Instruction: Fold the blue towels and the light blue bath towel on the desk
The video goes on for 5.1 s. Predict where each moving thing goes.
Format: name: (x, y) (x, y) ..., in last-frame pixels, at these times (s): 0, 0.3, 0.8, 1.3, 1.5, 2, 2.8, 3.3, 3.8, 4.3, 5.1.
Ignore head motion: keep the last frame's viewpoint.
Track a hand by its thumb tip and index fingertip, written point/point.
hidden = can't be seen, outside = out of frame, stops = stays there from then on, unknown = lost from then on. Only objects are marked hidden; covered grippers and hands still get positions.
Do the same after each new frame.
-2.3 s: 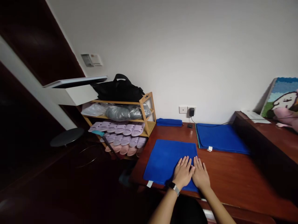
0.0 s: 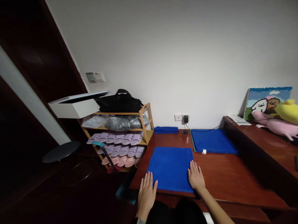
left hand: (155, 181)/(152, 170) (182, 168)/(180, 159) (167, 164)/(164, 157) (157, 166)/(154, 158) (155, 167)/(153, 159) (184, 151)/(183, 147) (169, 150)/(166, 145) (179, 156)/(177, 150) (159, 154)/(156, 149) (187, 163)/(185, 155) (157, 161)/(154, 155)
right hand: (189, 168)/(191, 161) (189, 169)/(191, 161) (188, 170)/(190, 162) (186, 155)/(188, 150) (186, 154)/(188, 149) (187, 154)/(189, 149) (187, 154)/(189, 149) (187, 155)/(189, 149) (186, 154)/(189, 149) (188, 167)/(188, 159) (187, 166)/(189, 159)

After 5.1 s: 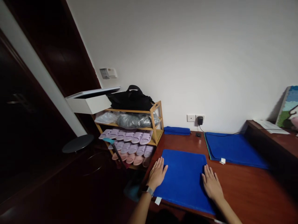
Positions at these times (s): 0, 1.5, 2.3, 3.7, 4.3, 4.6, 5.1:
left hand: (167, 167)/(164, 159) (206, 196)/(203, 180) (158, 190)/(153, 177) (190, 181)/(188, 168) (170, 169)/(168, 160) (164, 168)/(161, 159) (202, 169)/(198, 160)
right hand: (203, 177)/(205, 168) (204, 199)/(202, 185) (206, 194)/(207, 182) (202, 180)/(204, 170) (201, 180)/(203, 171) (202, 171)/(204, 163) (201, 170)/(202, 162)

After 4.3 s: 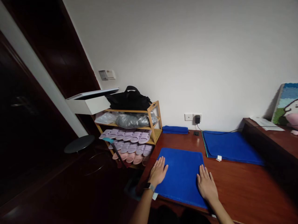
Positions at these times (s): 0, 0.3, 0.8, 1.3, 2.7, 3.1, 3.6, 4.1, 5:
left hand: (167, 165)/(165, 157) (162, 164)/(159, 156) (198, 165)/(194, 157) (166, 159)/(162, 152) (168, 152)/(165, 147) (180, 165)/(179, 155) (182, 177)/(179, 166) (163, 182)/(162, 167) (158, 183)/(156, 171)
right hand: (197, 176)/(200, 167) (198, 167)/(200, 159) (197, 166)/(199, 159) (197, 166)/(200, 158) (197, 157)/(199, 152) (198, 177)/(201, 169) (198, 180)/(200, 170) (199, 188)/(200, 177) (199, 192)/(201, 180)

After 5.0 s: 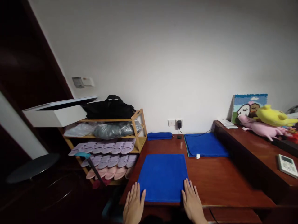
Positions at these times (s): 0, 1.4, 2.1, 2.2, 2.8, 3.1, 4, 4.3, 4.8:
left hand: (143, 193)/(141, 182) (122, 181)/(120, 171) (170, 168)/(167, 161) (164, 168)/(161, 161) (173, 173)/(173, 163) (182, 160)/(180, 155) (180, 165)/(178, 156) (174, 165)/(172, 158) (150, 160)/(147, 155)
right hand: (182, 191)/(183, 180) (181, 168)/(182, 161) (179, 166)/(181, 159) (179, 166)/(181, 159) (179, 162)/(181, 156) (181, 165)/(180, 158) (181, 170)/(181, 162) (180, 168)/(182, 161) (179, 162)/(181, 156)

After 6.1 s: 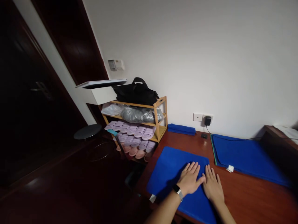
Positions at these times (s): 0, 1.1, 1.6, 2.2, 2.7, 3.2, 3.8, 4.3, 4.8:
blue towel: (179, 178) (179, 178) (179, 178) (179, 178) (179, 178) (176, 177) (173, 204) outside (288, 167)
stack of blue and green towels: (245, 158) (245, 158) (243, 154) (247, 172) (260, 206) (264, 214) stops
left hand: (201, 178)/(200, 164) (186, 194)/(185, 178) unknown
right hand: (203, 177)/(206, 167) (204, 199)/(206, 186) (227, 156)/(226, 150) (228, 180)/(228, 169) (232, 215)/(232, 198) outside/(196, 217) outside/(233, 214) outside outside

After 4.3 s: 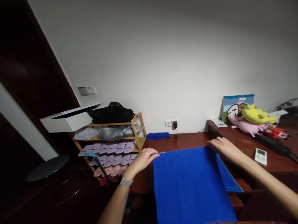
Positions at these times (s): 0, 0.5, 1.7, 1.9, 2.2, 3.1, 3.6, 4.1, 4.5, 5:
blue towel: (190, 187) (201, 141) (205, 168) (204, 169) (200, 159) (197, 143) stops
stack of blue and green towels: (228, 178) (228, 178) (207, 169) (205, 169) (200, 158) (196, 144) (196, 145) stops
rolled blue towel: (158, 136) (158, 136) (158, 136) (158, 136) (158, 136) (158, 136) (158, 136) (158, 136) (155, 140) (157, 165)
left hand: (159, 154)/(158, 155) (185, 150)/(184, 151) (171, 191)/(174, 185) (152, 181)/(153, 176) (145, 171)/(146, 166) (144, 168)/(145, 163) (144, 169)/(145, 164) (144, 173)/(146, 167) (145, 174)/(146, 167) (154, 173)/(157, 174)
right hand: (210, 146)/(207, 146) (233, 143)/(226, 140) (205, 190)/(201, 177) (204, 187)/(200, 176) (199, 172)/(196, 164) (196, 155)/(193, 149) (198, 154)/(194, 151) (167, 142)/(166, 137) (164, 144)/(163, 142) (162, 172)/(164, 175)

